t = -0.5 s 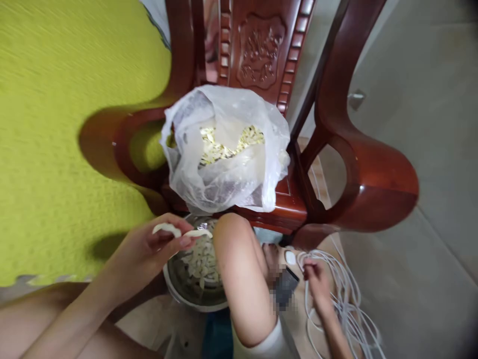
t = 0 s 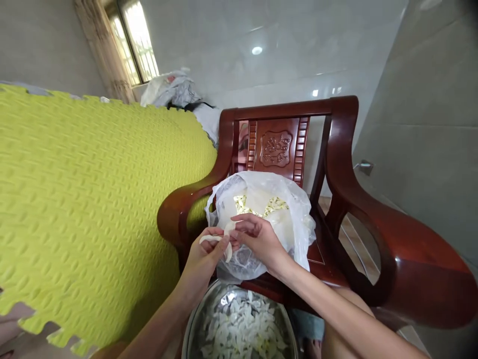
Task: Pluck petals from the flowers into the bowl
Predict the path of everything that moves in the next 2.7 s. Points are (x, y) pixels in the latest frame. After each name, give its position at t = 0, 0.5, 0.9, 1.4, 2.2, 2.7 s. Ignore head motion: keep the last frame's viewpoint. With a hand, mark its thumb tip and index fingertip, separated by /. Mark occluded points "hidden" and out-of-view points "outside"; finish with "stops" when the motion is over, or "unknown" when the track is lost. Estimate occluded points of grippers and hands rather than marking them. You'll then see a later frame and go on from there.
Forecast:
white flower: (226, 239) (253, 247) (257, 246) (251, 239) (247, 249) (234, 230)
left hand: (236, 235)/(227, 235) (252, 246)/(250, 246) (255, 243)/(251, 246) (254, 246)/(252, 241) (245, 244)/(250, 247) (227, 229)/(230, 232)
right hand: (229, 231)/(231, 222) (255, 244)/(274, 237) (257, 243)/(277, 235) (248, 242)/(259, 232) (245, 238)/(247, 238) (259, 237)/(261, 242)

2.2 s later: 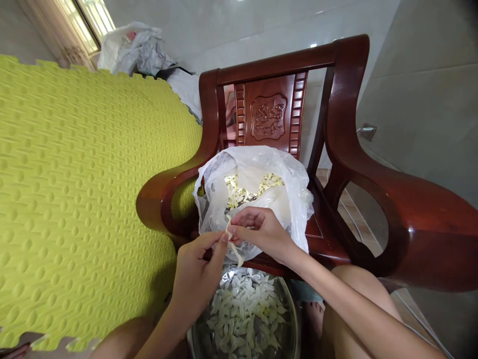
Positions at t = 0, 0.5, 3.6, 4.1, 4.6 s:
white flower: (232, 242) (216, 220) (214, 251) (208, 253) (205, 250)
left hand: (229, 236)/(238, 237) (209, 219)/(214, 221) (210, 245)/(215, 255) (209, 244)/(213, 253) (207, 241)/(211, 250)
right hand: (227, 230)/(231, 228) (246, 226)/(249, 232) unknown

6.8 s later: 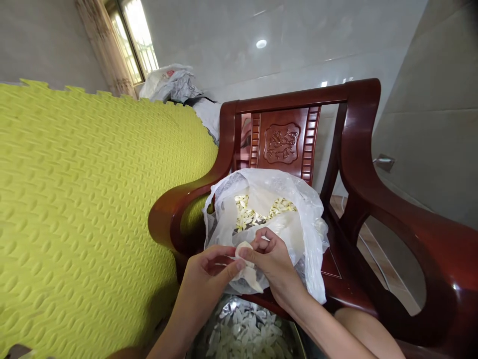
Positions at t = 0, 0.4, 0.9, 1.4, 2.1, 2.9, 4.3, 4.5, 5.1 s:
white flower: (247, 264) (228, 244) (259, 257) (257, 260) (251, 242) (257, 255) (243, 279) (247, 299) hidden
left hand: (245, 262)/(241, 258) (204, 235)/(200, 241) (233, 253)/(231, 254) unknown
right hand: (239, 248)/(259, 246) (250, 238)/(260, 236) (257, 245)/(270, 238) (250, 248)/(270, 242) (281, 223)/(291, 229) (273, 233)/(268, 230) (253, 284)/(262, 293) (246, 296)/(250, 305) (252, 221)/(254, 217)

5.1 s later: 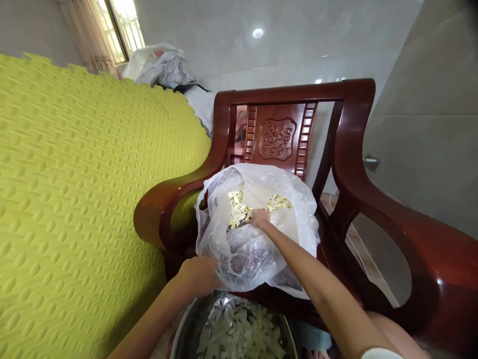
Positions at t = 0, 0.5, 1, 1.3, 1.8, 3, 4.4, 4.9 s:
white flower with yellow center: hidden (232, 256) (246, 258) (247, 248) (244, 265) (243, 273) (259, 259) (263, 259)
left hand: (220, 280)/(218, 273) (232, 243)/(233, 251) (257, 257)/(259, 253) (255, 246)/(254, 238) (224, 240)/(241, 261) (236, 239)/(245, 257) (268, 279)/(272, 284) (265, 269)/(260, 262)
right hand: (247, 216)/(249, 213) (243, 242)/(243, 249) (255, 260)/(253, 257) (255, 241)/(257, 241) (272, 245)/(267, 263) (266, 249)/(268, 270) (265, 252)/(286, 260) (266, 253)/(294, 261)

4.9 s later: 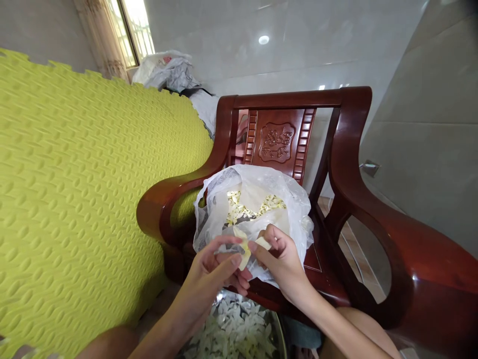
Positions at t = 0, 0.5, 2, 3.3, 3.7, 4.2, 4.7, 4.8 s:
white flower with yellow center: (246, 246) (247, 245) (237, 265) (247, 280) (241, 266) (259, 283) (259, 262) (259, 261)
left hand: (245, 253)/(244, 250) (227, 234)/(236, 231) (228, 248)/(222, 259) (239, 265)/(222, 286) (233, 260)/(221, 273) (250, 290)/(247, 318) (249, 264)/(242, 285) (249, 261)/(240, 284)
right hand: (249, 241)/(275, 250) (257, 237)/(274, 249) (253, 250)/(240, 243) (256, 260)/(239, 248) (258, 258)/(240, 247) (261, 258)/(241, 248) (266, 248)/(252, 233) (265, 246)/(255, 232)

